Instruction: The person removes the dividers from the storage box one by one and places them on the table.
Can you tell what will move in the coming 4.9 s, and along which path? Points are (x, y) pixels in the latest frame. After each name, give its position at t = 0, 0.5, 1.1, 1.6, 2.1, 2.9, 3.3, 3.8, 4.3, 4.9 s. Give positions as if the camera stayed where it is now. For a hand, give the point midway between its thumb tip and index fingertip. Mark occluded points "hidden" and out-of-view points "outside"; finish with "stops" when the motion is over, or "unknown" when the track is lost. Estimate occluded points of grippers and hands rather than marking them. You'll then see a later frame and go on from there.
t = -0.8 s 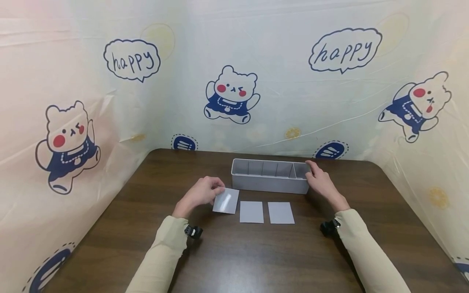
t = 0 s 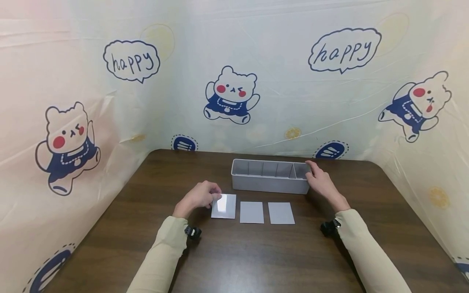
left hand: (214, 198) (214, 199) (213, 199) (213, 197) (219, 185) (241, 169) (252, 165) (266, 165) (277, 165) (284, 169)

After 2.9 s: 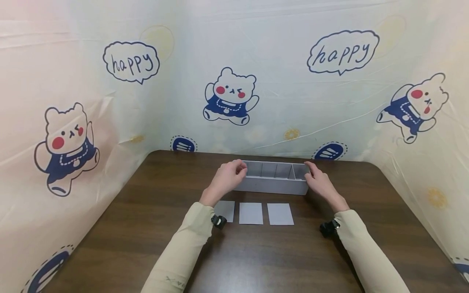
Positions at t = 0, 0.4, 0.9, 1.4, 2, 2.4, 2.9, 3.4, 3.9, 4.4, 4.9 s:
left hand: (240, 170) (251, 166) (266, 166) (277, 166) (284, 170) (287, 174) (286, 177) (288, 179) (288, 180) (291, 177) (292, 174)

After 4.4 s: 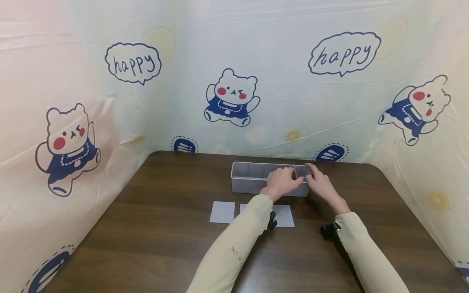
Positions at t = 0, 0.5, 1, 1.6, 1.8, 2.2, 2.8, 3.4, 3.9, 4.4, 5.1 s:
gray square plastic divider: (295, 173) (295, 172) (296, 171) (296, 168) (297, 168) (297, 166) (298, 162) (296, 158) (294, 156) (289, 155) (276, 155)
left hand: (292, 178) (293, 175) (294, 173) (293, 171) (293, 170) (292, 168) (294, 165) (288, 158) (283, 151) (277, 151) (263, 150)

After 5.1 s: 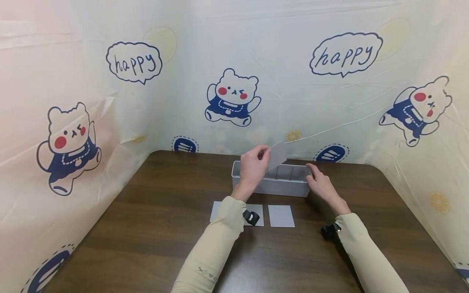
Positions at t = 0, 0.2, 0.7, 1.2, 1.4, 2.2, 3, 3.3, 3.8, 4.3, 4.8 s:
gray square plastic divider: (277, 155) (275, 156) (264, 161) (254, 164) (250, 166) (234, 172) (217, 179) (209, 184) (201, 191) (199, 201) (195, 204)
left hand: (263, 150) (261, 151) (251, 154) (240, 157) (235, 158) (220, 162) (205, 168) (197, 173) (190, 180) (190, 189) (187, 195)

